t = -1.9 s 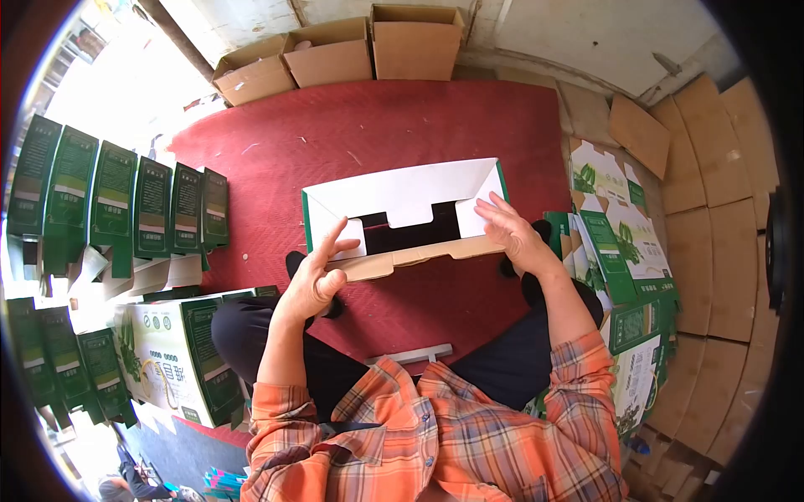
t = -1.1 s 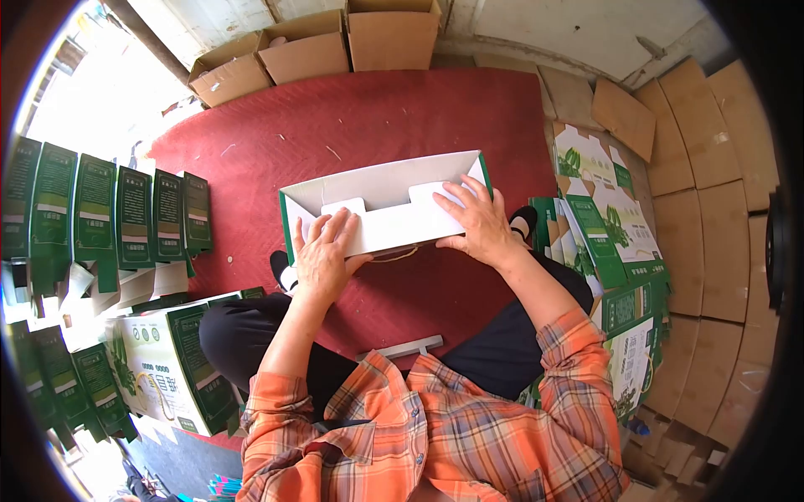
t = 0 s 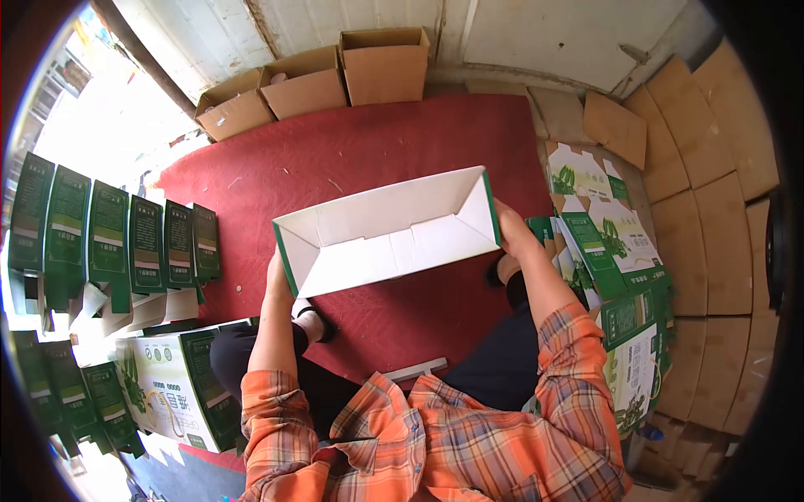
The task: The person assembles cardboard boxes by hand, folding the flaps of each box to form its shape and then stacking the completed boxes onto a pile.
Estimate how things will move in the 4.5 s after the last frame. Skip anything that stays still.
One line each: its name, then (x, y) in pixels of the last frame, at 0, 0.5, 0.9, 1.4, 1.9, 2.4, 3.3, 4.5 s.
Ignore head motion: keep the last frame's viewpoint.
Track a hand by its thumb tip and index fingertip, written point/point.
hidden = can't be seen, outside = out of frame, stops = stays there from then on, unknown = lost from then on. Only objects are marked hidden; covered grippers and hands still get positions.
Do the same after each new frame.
green and white cardboard box: (387, 232) (392, 237) (395, 236) (398, 253) (393, 251) (389, 246) (389, 248) (303, 174)
left hand: (281, 233)/(303, 234) (307, 261)/(310, 255) (305, 235)/(301, 229) (320, 281)/(307, 253) (330, 293)/(310, 241) (348, 278)/(331, 245) (372, 284)/(373, 244) (323, 251)/(272, 210)
right hand: (484, 189)/(468, 192) (480, 228)/(473, 231) (489, 209)/(479, 217) (483, 255)/(491, 239) (464, 262)/(475, 219) (446, 235)/(455, 228) (441, 267)/(429, 234) (504, 190)/(507, 168)

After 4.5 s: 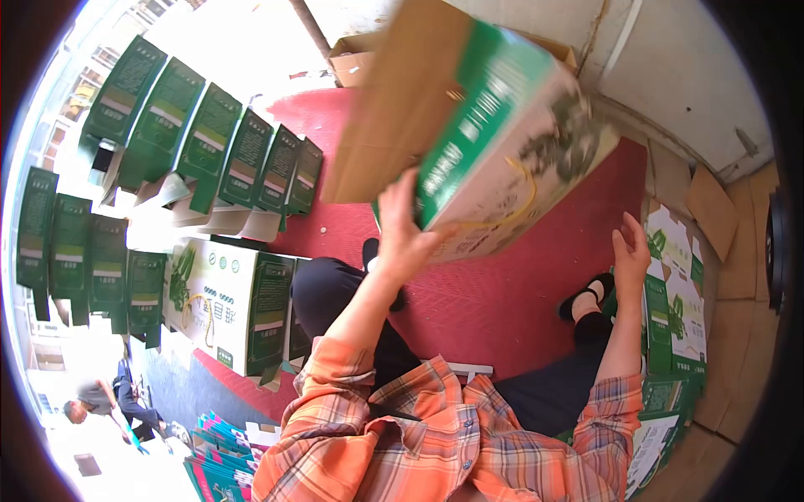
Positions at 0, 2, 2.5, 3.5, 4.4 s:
green and white cardboard box: (471, 144) (196, 294) stops
green and white cardboard box: (656, 433) (656, 433) (656, 433) (656, 433) (640, 445)
left hand: (450, 223)/(416, 166) (143, 330)/(123, 327) (440, 221)/(450, 201) (478, 255)/(491, 238) (483, 259)/(496, 246)
right hand: (617, 230)/(625, 211) (587, 259)/(591, 241) (648, 350)/(669, 342) (653, 377)/(660, 379) (613, 448)/(605, 435)

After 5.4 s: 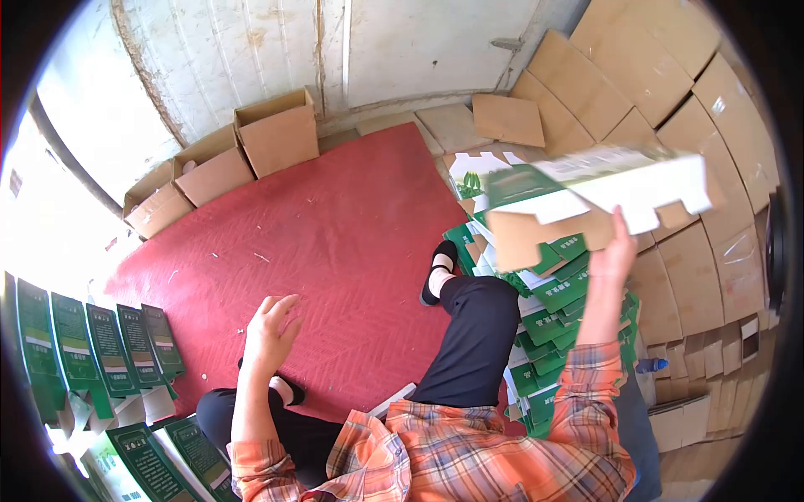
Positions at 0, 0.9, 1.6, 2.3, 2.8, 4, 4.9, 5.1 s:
green and white cardboard box: (597, 201) (321, 292) (325, 286) (302, 299) (301, 296) (305, 291) (309, 301) (307, 300)
left hand: (300, 320)/(294, 295) (280, 333)/(270, 351) (263, 325)/(259, 339) (221, 312)/(224, 307) (231, 311)/(226, 296) (258, 309)/(228, 287) (279, 319)/(254, 285) (279, 317)/(255, 286)
right hand: (616, 204)/(614, 198) (359, 293)/(353, 295) (354, 262)/(359, 267) (365, 290)/(371, 283) (382, 269)/(354, 258) (377, 263)/(373, 226) (368, 287)/(360, 245) (367, 284)/(358, 244)

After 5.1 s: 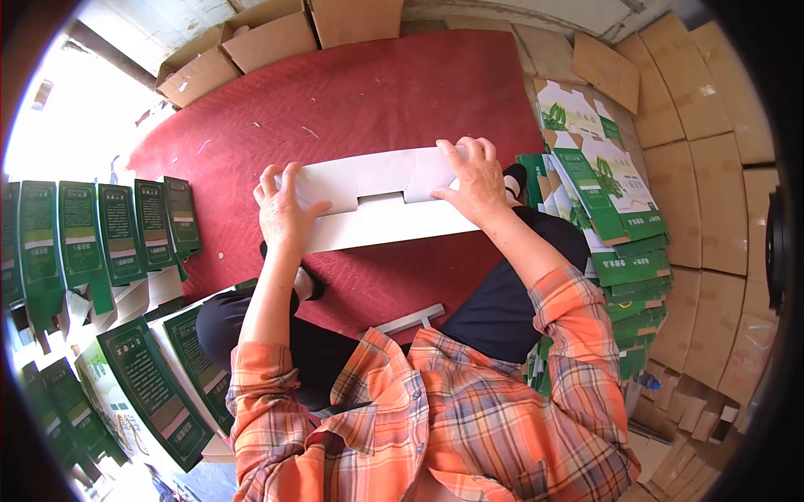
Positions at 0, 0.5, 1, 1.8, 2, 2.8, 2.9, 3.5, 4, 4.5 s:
green and white cardboard box: (379, 197) (388, 241) (373, 164) (387, 195) (385, 194) (383, 197) (384, 196) (384, 195) (385, 193) (332, 108)
left hand: (321, 205)/(299, 163) (266, 195)/(282, 203) (253, 199)/(266, 184) (314, 215)/(305, 188) (321, 219)/(308, 192) (353, 240)/(346, 182) (353, 237)/(350, 182) (356, 233)/(357, 187) (352, 230)/(355, 185) (312, 200)/(263, 161)
right hand: (438, 188)/(442, 139) (479, 157)/(471, 173) (498, 155)/(488, 154) (465, 177)/(462, 164) (460, 174)/(463, 165) (438, 197)/(436, 172) (435, 213)/(432, 173) (439, 219)/(426, 171) (436, 224)/(424, 166) (499, 133)/(501, 111)

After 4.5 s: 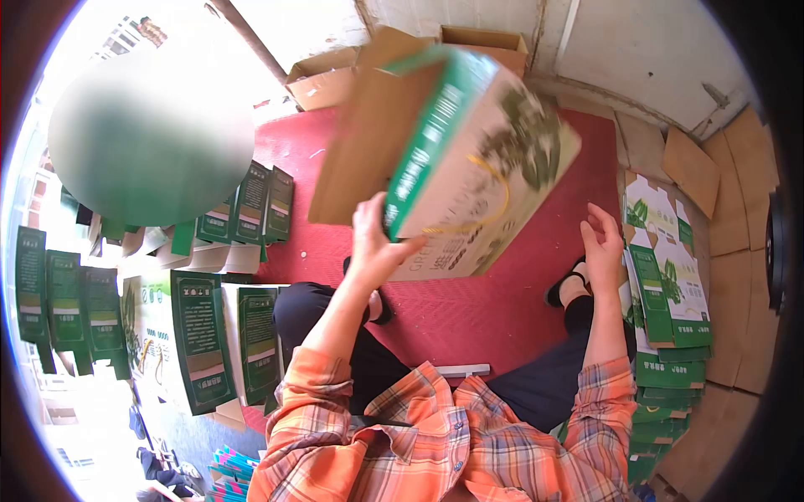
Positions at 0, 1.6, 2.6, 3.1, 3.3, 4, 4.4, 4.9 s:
green and white cardboard box: (452, 163) (134, 333) stops
green and white cardboard box: (668, 289) (668, 289) (671, 288) (686, 268) (676, 228) (471, 171) (504, 225) (500, 236)
left hand: (419, 236)/(387, 191) (151, 384)/(129, 375) (460, 274)/(471, 257) (473, 261)/(477, 251) (487, 238)/(491, 239) (386, 200)/(392, 191) (405, 249)/(413, 231) (398, 254)/(409, 242)
right hand: (583, 222)/(589, 202) (554, 248)/(555, 233) (657, 330)/(650, 334) (691, 294)/(688, 291) (711, 276)/(709, 267) (559, 302)/(566, 312) (568, 226)/(575, 208) (558, 235)/(559, 226)

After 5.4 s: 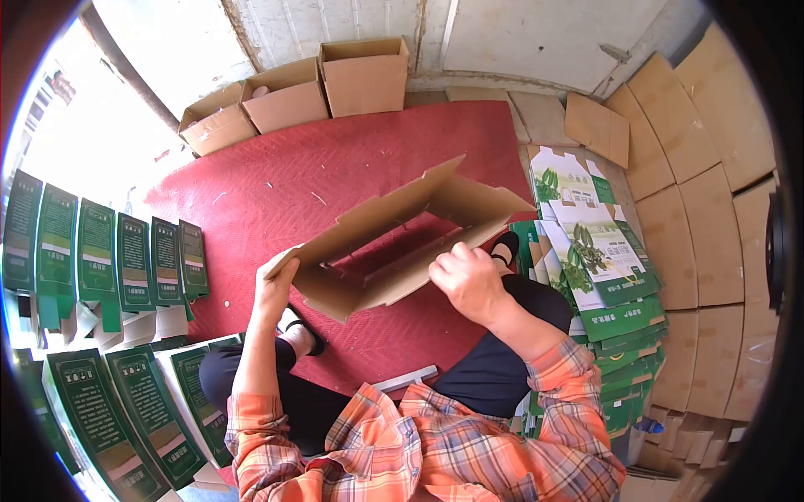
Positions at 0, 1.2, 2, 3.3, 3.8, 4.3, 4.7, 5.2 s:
green and white cardboard box: (396, 241) (391, 253) (388, 259) (378, 269) (374, 262) stops
left hand: (298, 257)/(303, 245) (305, 254)/(298, 232) (304, 304)/(303, 277) (336, 327)/(325, 293) (277, 302)/(270, 267) (333, 289)/(319, 254) (364, 311)/(350, 269) (366, 314)/(356, 282)
right hand: (441, 274)/(442, 268) (404, 290)/(416, 290) (465, 242)/(466, 237) (454, 267)/(458, 252) (452, 257)/(451, 247) (449, 227)/(446, 215) (418, 289)/(414, 252) (426, 295)/(415, 266)

